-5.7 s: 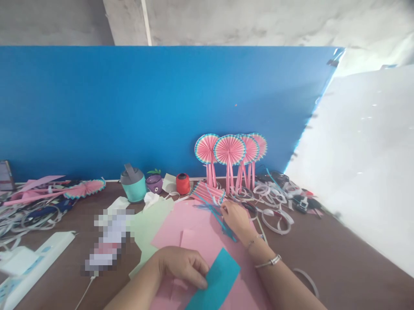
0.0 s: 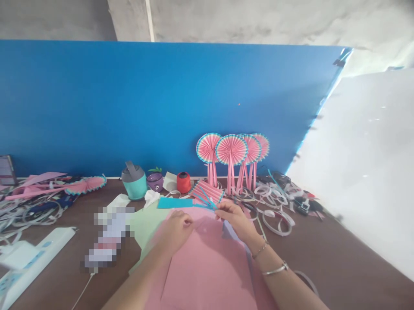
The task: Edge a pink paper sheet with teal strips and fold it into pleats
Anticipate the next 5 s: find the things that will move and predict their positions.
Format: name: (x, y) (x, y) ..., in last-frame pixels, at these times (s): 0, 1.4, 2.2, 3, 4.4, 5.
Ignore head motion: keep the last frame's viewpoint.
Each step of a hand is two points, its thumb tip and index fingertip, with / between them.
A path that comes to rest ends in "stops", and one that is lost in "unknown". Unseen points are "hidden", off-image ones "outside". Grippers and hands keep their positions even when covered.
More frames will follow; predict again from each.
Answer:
thin teal paper strip: (210, 203) (195, 226) (195, 220) (196, 225) (200, 228) (201, 229)
left hand: (190, 224)/(193, 226) (190, 212)/(192, 224) (186, 215)/(181, 220) (186, 224)/(181, 227) (179, 229)/(182, 232) (178, 230)/(182, 233)
right hand: (214, 211)/(215, 211) (209, 232)/(211, 233) (206, 225)/(211, 229) (210, 228)/(212, 232) (220, 230)/(226, 232) (219, 232)/(224, 235)

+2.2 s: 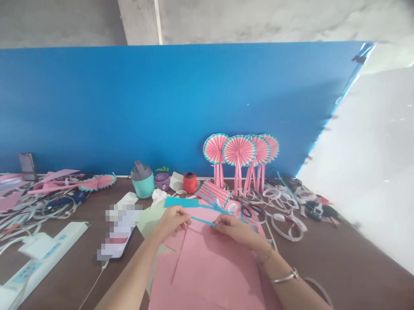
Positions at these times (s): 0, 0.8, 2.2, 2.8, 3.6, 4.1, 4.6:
thin teal paper strip: (202, 220) (202, 225) (207, 229) stops
left hand: (193, 216)/(187, 220) (192, 224)/(187, 227) (185, 229)/(188, 232) (184, 229)/(188, 233) (183, 229)/(188, 231) (183, 228)/(188, 231) (183, 227)/(187, 223)
right hand: (212, 226)/(217, 230) (216, 229)/(218, 233) (227, 232)/(233, 234) (226, 234)/(231, 237) (226, 234)/(231, 238) (228, 234)/(232, 237) (230, 236)/(230, 238)

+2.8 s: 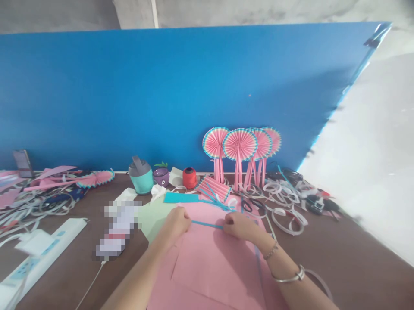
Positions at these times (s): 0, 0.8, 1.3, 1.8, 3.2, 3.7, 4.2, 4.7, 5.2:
left hand: (184, 224)/(188, 228) (183, 224)/(188, 226) (183, 223)/(188, 226) (183, 223)/(187, 218) (206, 244)/(212, 239) (204, 239)/(215, 225) (209, 236)/(220, 226) (206, 238)/(220, 225) (206, 241)/(222, 228)
right hand: (226, 228)/(231, 232) (227, 229)/(232, 232) (228, 229)/(232, 231) (230, 231)/(230, 233) (230, 221)/(226, 218) (232, 208)/(231, 212) (244, 196)/(240, 196) (242, 204)/(240, 207) (244, 215)/(232, 200)

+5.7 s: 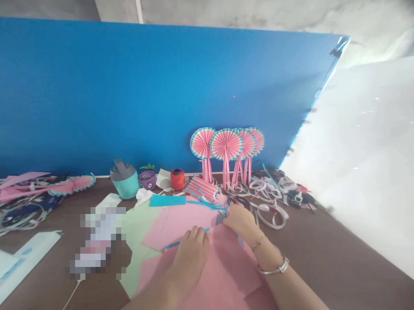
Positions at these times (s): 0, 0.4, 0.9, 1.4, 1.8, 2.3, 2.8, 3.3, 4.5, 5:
thin teal paper strip: (178, 243) (167, 250) (165, 242) (176, 239) stops
thin teal paper strip: hidden (219, 191) (216, 206) (216, 210) (213, 213) stops
left hand: (197, 243)/(204, 241) (190, 241)/(196, 239) (192, 237)/(198, 234) (196, 253)/(203, 246) (194, 253)/(203, 243) (194, 253)/(204, 244) (193, 251)/(204, 245) stops
right hand: (232, 221)/(229, 218) (224, 204)/(224, 205) (219, 202)/(222, 202) (209, 214)/(213, 214) (205, 219)/(209, 216) (205, 221)/(208, 216) (205, 221)/(207, 217) (206, 220)/(208, 215) (208, 220)/(206, 217) (209, 222)/(205, 217)

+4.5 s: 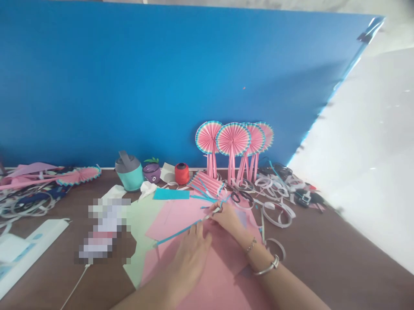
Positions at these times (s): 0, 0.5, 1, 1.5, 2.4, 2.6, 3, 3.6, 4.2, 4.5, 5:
small pink paper sheet: (208, 262) (208, 262) (209, 262) (208, 262) (209, 262) (208, 263) (204, 261) (196, 244) (189, 232) (187, 234) (188, 244)
thin teal paper strip: (179, 232) (179, 233) (179, 232) (179, 233) (178, 232) (178, 233) (167, 239) (164, 218) (190, 200) (182, 205) (158, 218)
thin teal paper strip: (217, 208) (217, 208) (217, 208) (218, 205) (219, 205) (219, 205) (218, 205) (220, 192) hidden hidden hidden
left hand: (196, 244)/(205, 238) (196, 243)/(205, 238) (197, 241)/(207, 236) (197, 242)/(207, 237) (197, 243)/(208, 235) (198, 242)/(207, 237) (194, 240)/(207, 239) (192, 222)/(205, 220) (179, 202)/(188, 197) (171, 195)/(177, 189) (194, 210)/(196, 215)
right hand: (212, 215)/(210, 212) (212, 217)/(208, 212) (216, 216)/(211, 211) (221, 214)/(219, 214) (223, 214)/(218, 214) (224, 212)/(221, 211) (221, 207)/(218, 210) (217, 196)/(223, 208) (213, 205)/(215, 208) (212, 207)/(214, 209) (207, 212)/(207, 213)

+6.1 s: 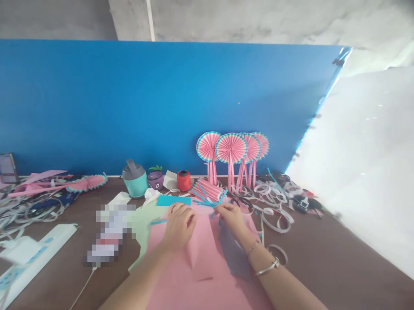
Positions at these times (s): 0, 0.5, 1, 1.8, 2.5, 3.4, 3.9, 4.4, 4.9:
small pink paper sheet: (190, 247) (188, 246) (184, 244) (199, 187) (186, 195) (184, 195) (185, 194) (183, 194) (180, 193)
thin teal paper strip: (160, 221) (160, 221) (179, 213) (209, 166) (199, 179) (201, 178) (201, 178) (199, 177) (196, 174)
black-handled scissors: (239, 202) (239, 202) (239, 202) (236, 201) (234, 201) (233, 210) (234, 208) (236, 212) (234, 191)
left hand: (193, 214)/(195, 222) (194, 214)/(198, 210) (174, 198)/(177, 192) (184, 201)/(184, 202) (178, 200)/(177, 197) (177, 199)/(177, 201) (176, 198)/(177, 200) (175, 198)/(176, 198) (173, 197)/(174, 198)
right hand: (217, 208)/(216, 214) (210, 212)/(210, 219) (212, 213)/(212, 218) (224, 198)/(226, 201) (239, 203)/(240, 205) (236, 204)/(237, 204) (237, 209)/(238, 203) (239, 211)/(240, 208) (230, 197)/(230, 192)

